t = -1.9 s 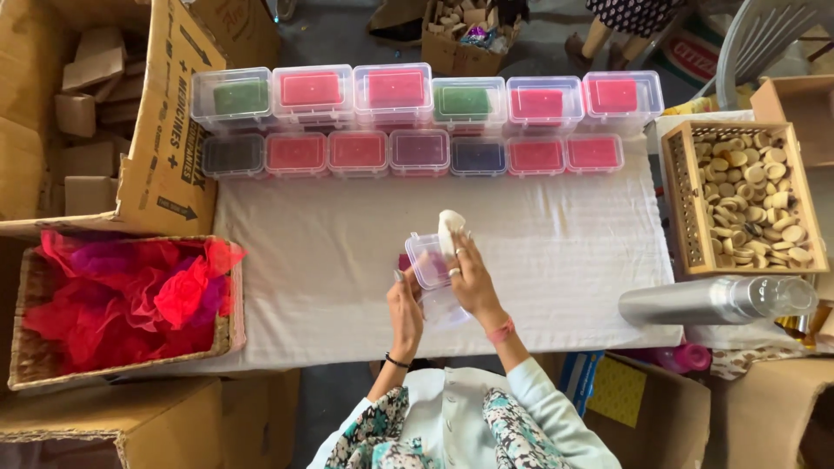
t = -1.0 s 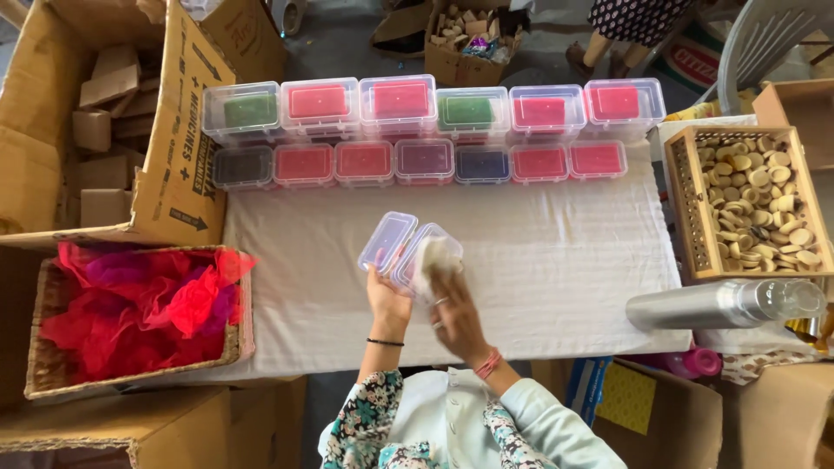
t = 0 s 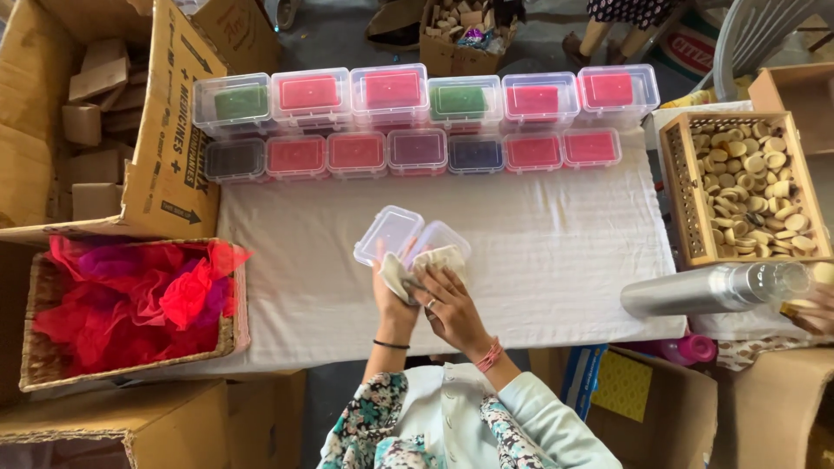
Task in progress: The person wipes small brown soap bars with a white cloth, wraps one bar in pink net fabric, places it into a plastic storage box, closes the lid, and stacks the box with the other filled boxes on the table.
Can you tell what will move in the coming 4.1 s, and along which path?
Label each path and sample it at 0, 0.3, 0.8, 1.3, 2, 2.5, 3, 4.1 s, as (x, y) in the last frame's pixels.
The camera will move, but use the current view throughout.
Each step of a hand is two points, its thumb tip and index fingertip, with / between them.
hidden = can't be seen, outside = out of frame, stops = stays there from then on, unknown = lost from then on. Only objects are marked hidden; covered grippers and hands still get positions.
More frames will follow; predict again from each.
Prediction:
clear plastic box with hinged lid: (414, 248) (397, 254) (362, 281) (377, 286) (391, 284) (429, 262) stops
white wiping cloth: (420, 267) (441, 264) (507, 255) stops
soap bar wrapped in pink net: (410, 265) (410, 265) (410, 265) (409, 260) (438, 251) (463, 233) (430, 271) (437, 277)
left hand: (371, 257)/(386, 234) (351, 261)/(366, 240) (401, 286)/(384, 261) (419, 314)/(397, 286) (364, 303)/(335, 291) (424, 292)/(398, 264) (432, 295)/(432, 285) (429, 292)/(441, 285)
right hand: (429, 302)/(408, 282) (469, 286)/(454, 266) (465, 279)/(472, 255) (434, 272)/(432, 251) (460, 275)/(463, 256) (511, 279)/(515, 256) (465, 294)/(472, 263) (467, 290)/(464, 269)

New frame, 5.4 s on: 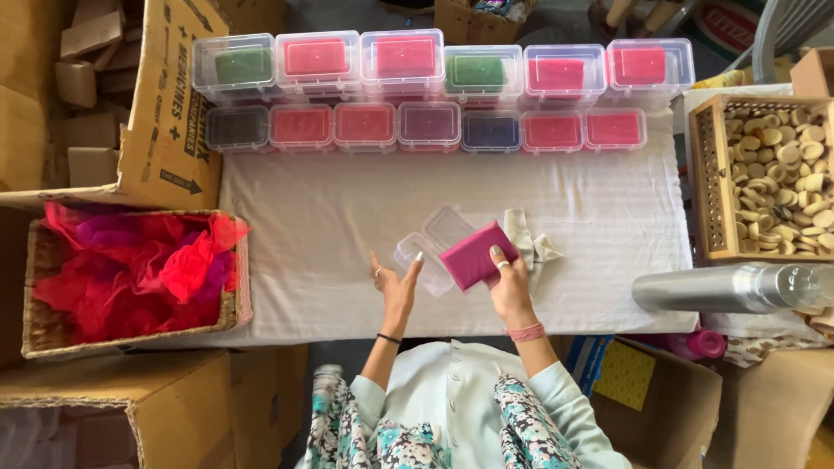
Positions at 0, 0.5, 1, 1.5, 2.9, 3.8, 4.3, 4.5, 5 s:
clear plastic box with hinged lid: (431, 253) (438, 255) (434, 256) (435, 262) (443, 248) (435, 270) stops
soap bar wrapped in pink net: (478, 257) (428, 273) (420, 272) (429, 274) (430, 269) (431, 279) (433, 269) stops
left hand: (418, 260)/(370, 253) (414, 275)/(408, 264) (413, 276)/(410, 268) (424, 275)/(411, 266) (424, 279)/(425, 253) (439, 315)/(397, 263) (440, 302)/(397, 257) (438, 303)/(404, 259) (436, 302)/(404, 260)
right hand: (495, 248)/(490, 236) (420, 265)/(429, 246) (426, 266)/(427, 248) (475, 241)/(495, 220) (427, 303)/(445, 274) (477, 262)/(472, 251) (447, 303)/(450, 282) (441, 304)/(449, 280) (445, 297)/(448, 281)

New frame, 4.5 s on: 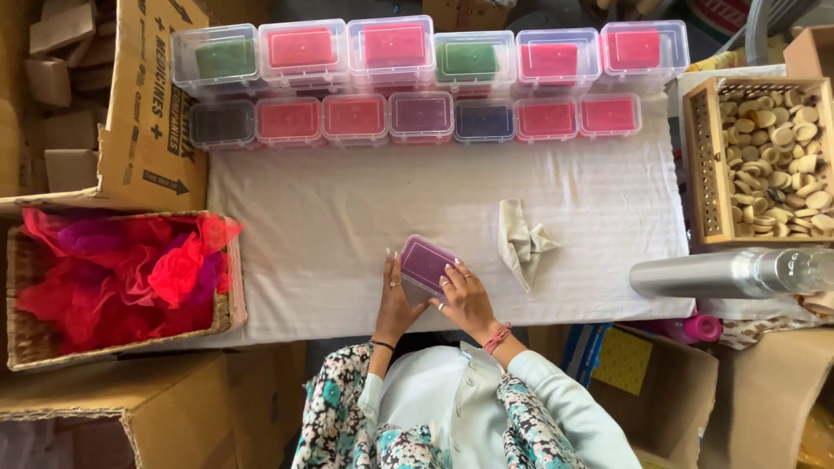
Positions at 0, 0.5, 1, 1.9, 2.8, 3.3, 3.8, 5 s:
clear plastic box with hinged lid: (427, 266) (429, 263) (453, 234) (594, 108) (627, 109) stops
white wiping cloth: (523, 242) (523, 242) (523, 242) (523, 242) (523, 242) (517, 240) (510, 243) (493, 278)
soap bar wrapped in pink net: (427, 266) (427, 263) (453, 234) (594, 109) (627, 109) stops
left hand: (432, 300)/(397, 256) (429, 299)/(397, 258) (428, 294)/(396, 257) (424, 286)/(401, 251) (423, 288)/(401, 253) (423, 290)/(402, 256) (356, 301)/(327, 276) (157, 167)/(126, 129)
right hand: (435, 301)/(443, 277) (439, 294)/(442, 278) (471, 259)/(470, 244) (602, 146)/(602, 128) (592, 162)/(621, 124) (522, 247)/(544, 229) (500, 263)/(525, 243) (479, 300)/(497, 286)

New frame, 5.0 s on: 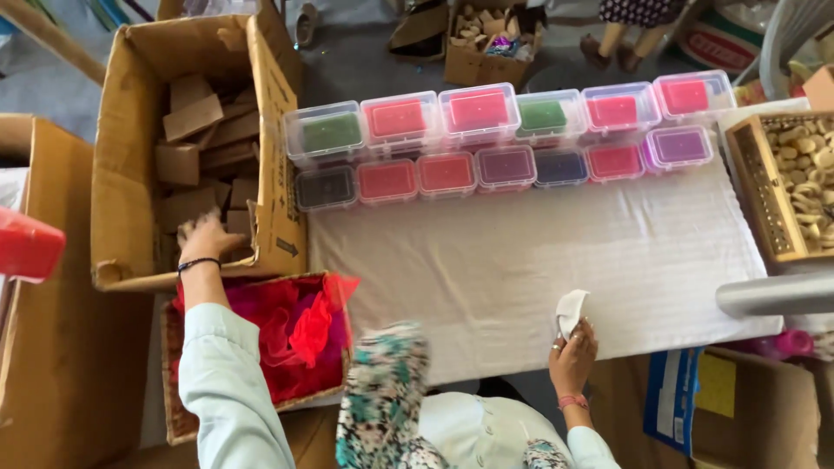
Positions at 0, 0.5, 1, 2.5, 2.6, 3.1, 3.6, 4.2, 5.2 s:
white wiping cloth: (571, 313) (569, 316) (564, 308) (539, 273) (542, 282) (554, 266) (557, 254) (542, 289) (556, 272)
brown soap bar: hidden hidden (357, 255) (518, 299) (503, 262) (528, 294) (522, 293) (510, 255) (523, 301)
brown soap bar: hidden hidden (393, 267) (421, 291) stops
left hand: (245, 239)/(216, 206) (210, 235)/(200, 229) (363, 280)/(350, 266) (506, 278)/(520, 268) (494, 272)/(515, 263) (526, 277)/(542, 263) (511, 281)/(532, 273) (498, 267)/(521, 257) (511, 282)/(529, 274)
right hand: (560, 336)/(577, 321) (561, 342)/(575, 327) (571, 330)/(578, 317) (550, 308)/(535, 281) (542, 317)/(535, 298) (544, 310)/(531, 288) (543, 293)/(541, 275) (541, 325)/(532, 312) (540, 303)/(531, 291)

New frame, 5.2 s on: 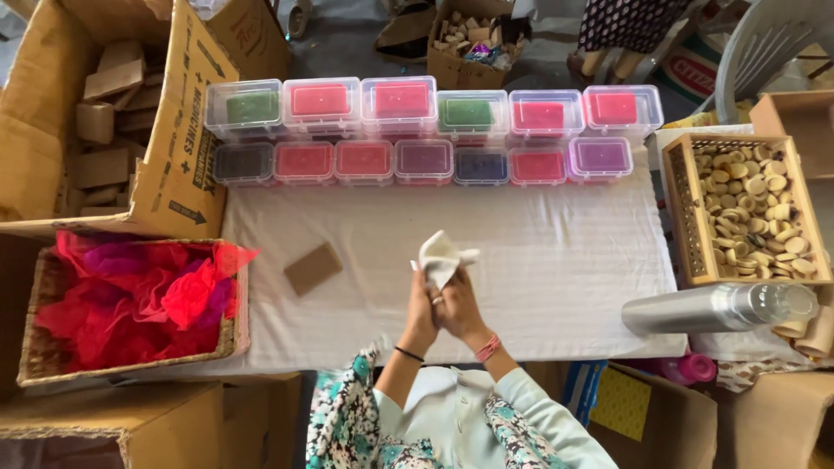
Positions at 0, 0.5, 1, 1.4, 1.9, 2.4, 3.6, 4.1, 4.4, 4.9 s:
white wiping cloth: (443, 258) (446, 276) (435, 272) (446, 266) (442, 274) (439, 270) (441, 264) (425, 267) (443, 260) (435, 265)
brown soap bar: (430, 289) (419, 268) (415, 254) (423, 257) (414, 254) (422, 251) (424, 261) (425, 272) (426, 278) (409, 252)
left hand: (420, 269)/(442, 264) (411, 266)/(390, 257) (413, 263)/(421, 247) (417, 262)/(440, 257) (400, 258)/(429, 254) (401, 256)/(437, 256) (418, 264)/(404, 256) (417, 264)/(437, 265) (415, 260)/(440, 256) (402, 251)/(429, 246)
right hand: (429, 288)/(425, 277) (436, 290)/(439, 287) (434, 295)/(429, 273) (439, 283)/(441, 262) (429, 296)/(431, 272) (433, 297)/(431, 271) (445, 286)/(436, 274) (426, 299)/(421, 282) (441, 289)/(438, 269) (433, 304)/(426, 284)

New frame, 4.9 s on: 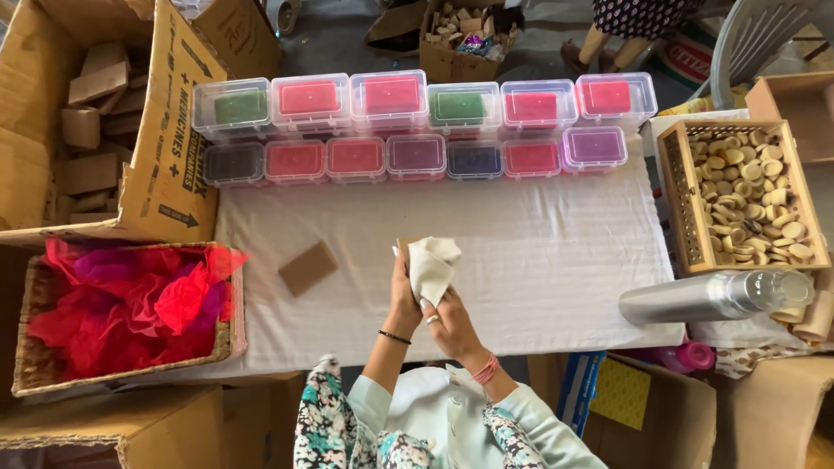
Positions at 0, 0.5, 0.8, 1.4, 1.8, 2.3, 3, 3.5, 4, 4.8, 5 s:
white wiping cloth: (433, 267) (431, 269) (453, 242) (455, 248) (464, 238) (437, 235) (471, 247) (444, 261) (435, 251) (453, 256) (480, 250)
brown soap bar: (407, 254) (406, 260) (432, 281) (444, 292) (453, 293) (453, 287) (454, 279) (421, 243) (417, 236) (460, 290) (456, 288)
left hand: (399, 254)/(426, 248) (400, 261)/(429, 257) (416, 268)/(437, 270) (436, 267)/(454, 263) (445, 276)/(465, 273) (429, 267)/(446, 258) (438, 269)/(441, 258) (422, 260)/(437, 245) (415, 255)/(439, 252) (450, 274)/(460, 276) (450, 275)/(453, 281)
right hand: (431, 307)/(424, 287) (433, 307)/(426, 290) (444, 282)/(440, 263) (453, 275)/(447, 262) (454, 268)/(459, 246) (442, 268)/(446, 240) (480, 270)/(475, 256) (450, 286)/(444, 271) (447, 296)/(437, 261) (466, 260)/(466, 247) (488, 253)/(481, 273)

